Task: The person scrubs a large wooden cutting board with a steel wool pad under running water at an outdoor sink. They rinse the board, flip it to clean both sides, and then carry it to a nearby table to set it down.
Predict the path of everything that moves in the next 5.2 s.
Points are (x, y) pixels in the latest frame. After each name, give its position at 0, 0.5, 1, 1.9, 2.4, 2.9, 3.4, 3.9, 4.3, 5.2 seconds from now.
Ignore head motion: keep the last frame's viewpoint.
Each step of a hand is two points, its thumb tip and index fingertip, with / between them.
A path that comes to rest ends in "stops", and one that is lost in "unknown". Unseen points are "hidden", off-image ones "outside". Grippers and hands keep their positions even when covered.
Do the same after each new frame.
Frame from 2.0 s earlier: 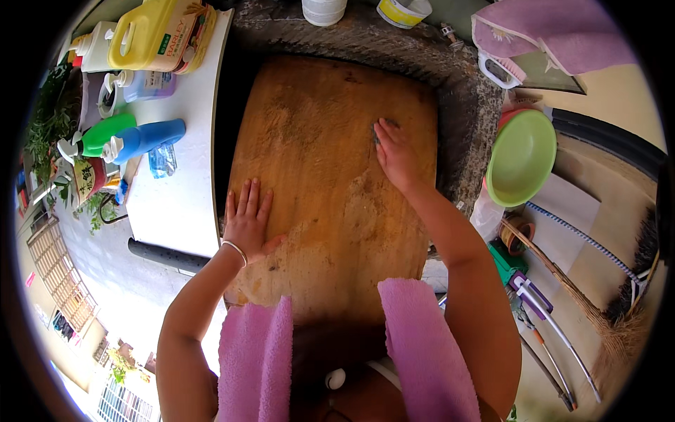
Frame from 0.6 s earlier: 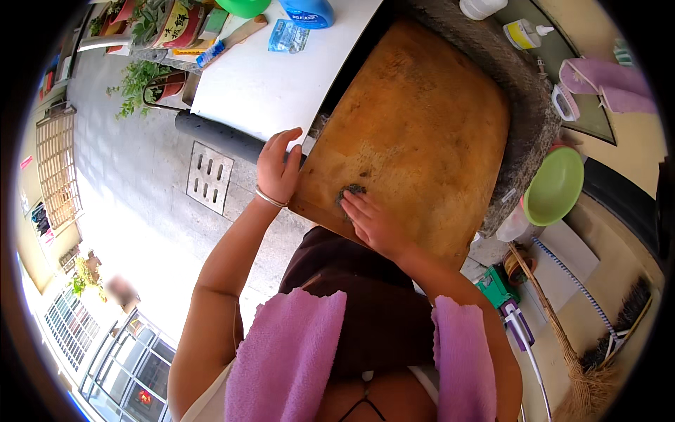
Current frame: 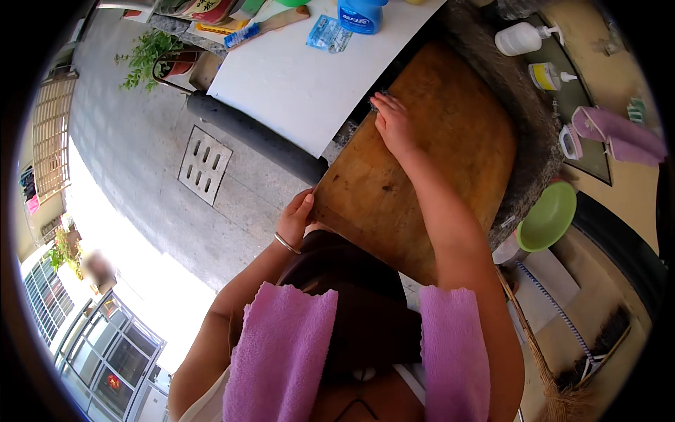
large wooden cutting board: (424, 164) (435, 157) (454, 171) (464, 175) (465, 168) (463, 156) (464, 150) (462, 144) stops
steel wool pad: (379, 102) (378, 124) (447, 217) (504, 178) (495, 157) (506, 137) (512, 76) (454, 36) outside (404, 154)
left hand: (306, 196)/(317, 192) (302, 194)/(311, 188) (340, 194)/(337, 157) (342, 194)/(339, 154) (340, 194)/(338, 153) (340, 199)/(333, 155) (339, 200)/(331, 157) (360, 157)/(352, 105) outside (398, 101)/(426, 73)
right hand: (370, 122)/(364, 108) (368, 146)/(369, 126) (439, 231)/(449, 214) (488, 181)/(495, 173) (476, 163)/(485, 152) (489, 134)/(497, 127) (521, 67)/(515, 61) (474, 20)/(458, 18) outside (400, 169)/(401, 142)

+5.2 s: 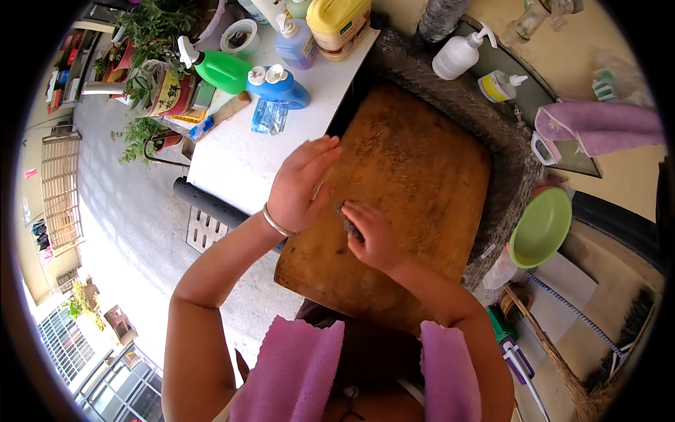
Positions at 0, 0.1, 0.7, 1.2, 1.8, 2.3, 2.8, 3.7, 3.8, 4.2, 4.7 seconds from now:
large wooden cutting board: (395, 200) (392, 200) (383, 208) (380, 227) (391, 228) (399, 221) (399, 208) (396, 188) (396, 190) (396, 187) (397, 209)
steel wool pad: (350, 219) (332, 228) (325, 171) (309, 271) (397, 300) (447, 256) (448, 238) (462, 132) (458, 130) (432, 118) (382, 224)
left hand: (322, 181)/(340, 150) (305, 260)/(305, 230) (298, 274)/(284, 244) (262, 243)/(274, 228) (287, 243)/(285, 222) (284, 247)/(281, 227) (282, 252)/(279, 232) (282, 254)/(279, 233) (282, 253)/(279, 232) (286, 257)/(283, 235) (291, 252)/(298, 245)
right hand: (349, 233)/(345, 209) (337, 237)/(335, 214) (328, 193)/(322, 179) (314, 296)/(305, 282) (384, 313)/(389, 299) (443, 259)/(454, 247) (445, 241)/(451, 227) (453, 131)/(457, 131) (444, 126)/(448, 124) (424, 125)/(428, 121) (379, 242)/(377, 225)

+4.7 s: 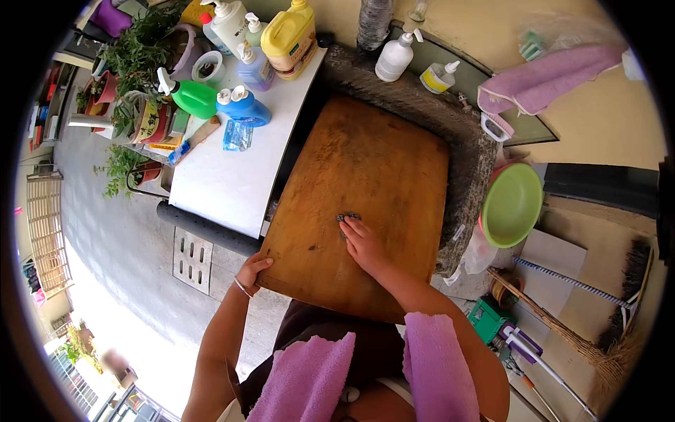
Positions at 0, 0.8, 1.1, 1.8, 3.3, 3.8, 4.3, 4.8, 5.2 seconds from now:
large wooden cutting board: (361, 206) (394, 248) (429, 261) (461, 186) (444, 140) (452, 139) (410, 139) (393, 146) (365, 152)
steel wool pad: (349, 220) (444, 309) (500, 287) (434, 159) (566, 165) (387, 94) (418, 129) (299, 107) (289, 118)
left hand: (269, 258)/(275, 253) (297, 261)/(309, 259) (294, 232)/(316, 243) (308, 145)/(296, 92) (313, 104)/(285, 56) (316, 103)/(299, 56) (337, 110)/(319, 72) (351, 113)/(322, 84) (346, 115)/(323, 91)
right hand: (349, 238)/(344, 222) (436, 323)/(442, 309) (497, 293)/(504, 279) (438, 181)/(462, 123) (546, 173)/(568, 141) (393, 127)/(374, 71) (420, 147)/(381, 70) (333, 133)/(267, 91) (296, 138)/(275, 108)

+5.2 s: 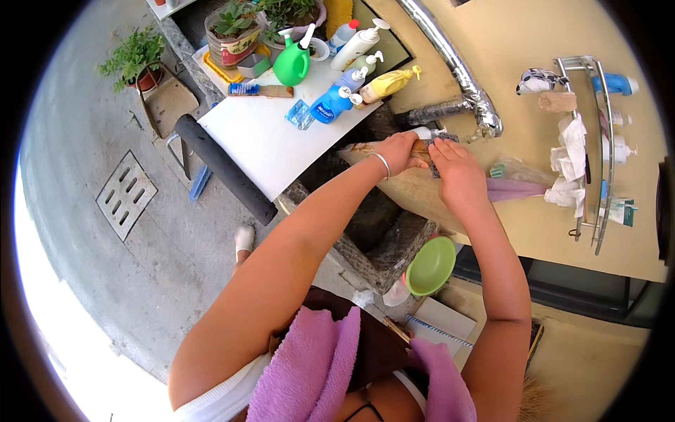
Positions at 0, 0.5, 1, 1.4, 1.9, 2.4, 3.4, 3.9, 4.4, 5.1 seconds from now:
large wooden cutting board: (417, 181) (443, 185) (448, 204) (455, 260) (462, 262) (476, 254) (539, 277) (435, 210) (328, 221) (316, 213)
steel wool pad: (440, 153) (482, 192) (496, 259) (454, 272) (432, 236) (407, 236) (367, 221) (427, 218) (407, 201) (375, 165)
left hand: (420, 159)/(415, 141) (421, 160)/(409, 134) (454, 212)/(492, 198) (416, 263)/(440, 248) (422, 248)/(440, 231) (442, 226)/(453, 212) (560, 249)/(562, 213) (390, 326)/(374, 261) (236, 271)/(231, 244) (286, 279)/(274, 257)
right hand: (437, 162)/(434, 144) (484, 209)/(485, 183) (485, 264)/(506, 252) (445, 278)/(460, 270) (425, 234)/(437, 232) (404, 238)/(409, 233) (377, 223)/(375, 212) (433, 217)/(431, 213) (412, 196)/(410, 195) (377, 160)/(376, 160)

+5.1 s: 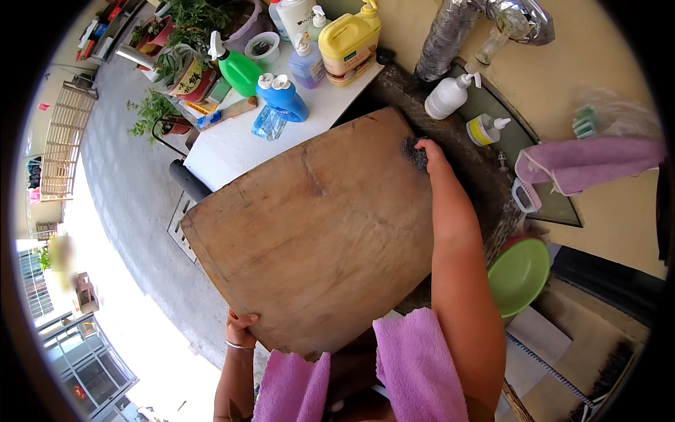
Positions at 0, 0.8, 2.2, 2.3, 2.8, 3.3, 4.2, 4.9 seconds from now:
large wooden cutting board: (322, 234) (344, 243) (386, 249) (386, 249) (347, 226) (346, 220) (354, 217) (369, 227)
steel wool pad: (416, 153) (487, 37) (416, 104) (400, 101) (347, 187) (322, 174) (340, 227) (448, 194)
left hand: (255, 319)/(251, 293) (299, 317)/(294, 298) (413, 85)/(407, 86) (389, 93)/(389, 100) (270, 274)/(241, 238) (269, 271)/(246, 236) stops
right hand: (417, 145)/(417, 146) (482, 30)/(508, 27) (429, 84)/(427, 72) (412, 98)/(409, 84) (349, 194)/(348, 179) (329, 182)/(327, 167) (344, 242)/(341, 224) (434, 194)/(439, 188)

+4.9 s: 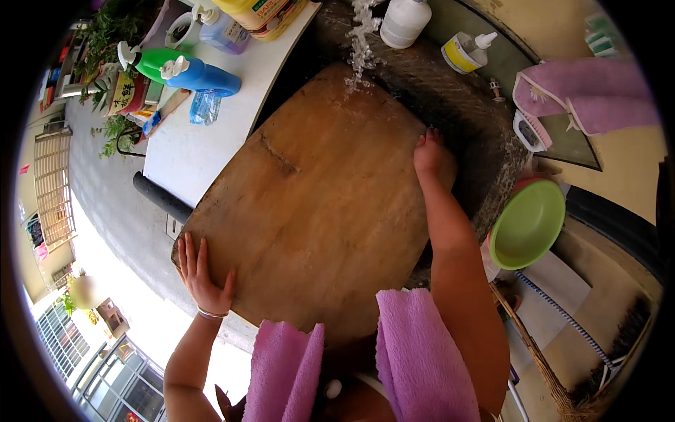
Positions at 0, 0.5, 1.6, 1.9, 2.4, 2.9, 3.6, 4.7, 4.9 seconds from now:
large wooden cutting board: (316, 206) (313, 210) (279, 236) (269, 244) (236, 299) (226, 309) (258, 282) (294, 262) (309, 241)
steel wool pad: (432, 135) hidden (381, 87) (237, 180) (201, 226) (225, 261) (341, 33) (375, 239) (380, 213)
right hand: (415, 137)/(420, 129) (419, 133)/(423, 131) (352, 97)/(359, 88) (236, 206)/(231, 183) (215, 245)/(201, 229) (243, 274)/(224, 261) (356, 6)/(361, 12) (364, 237)/(371, 210) (383, 215)/(387, 196)

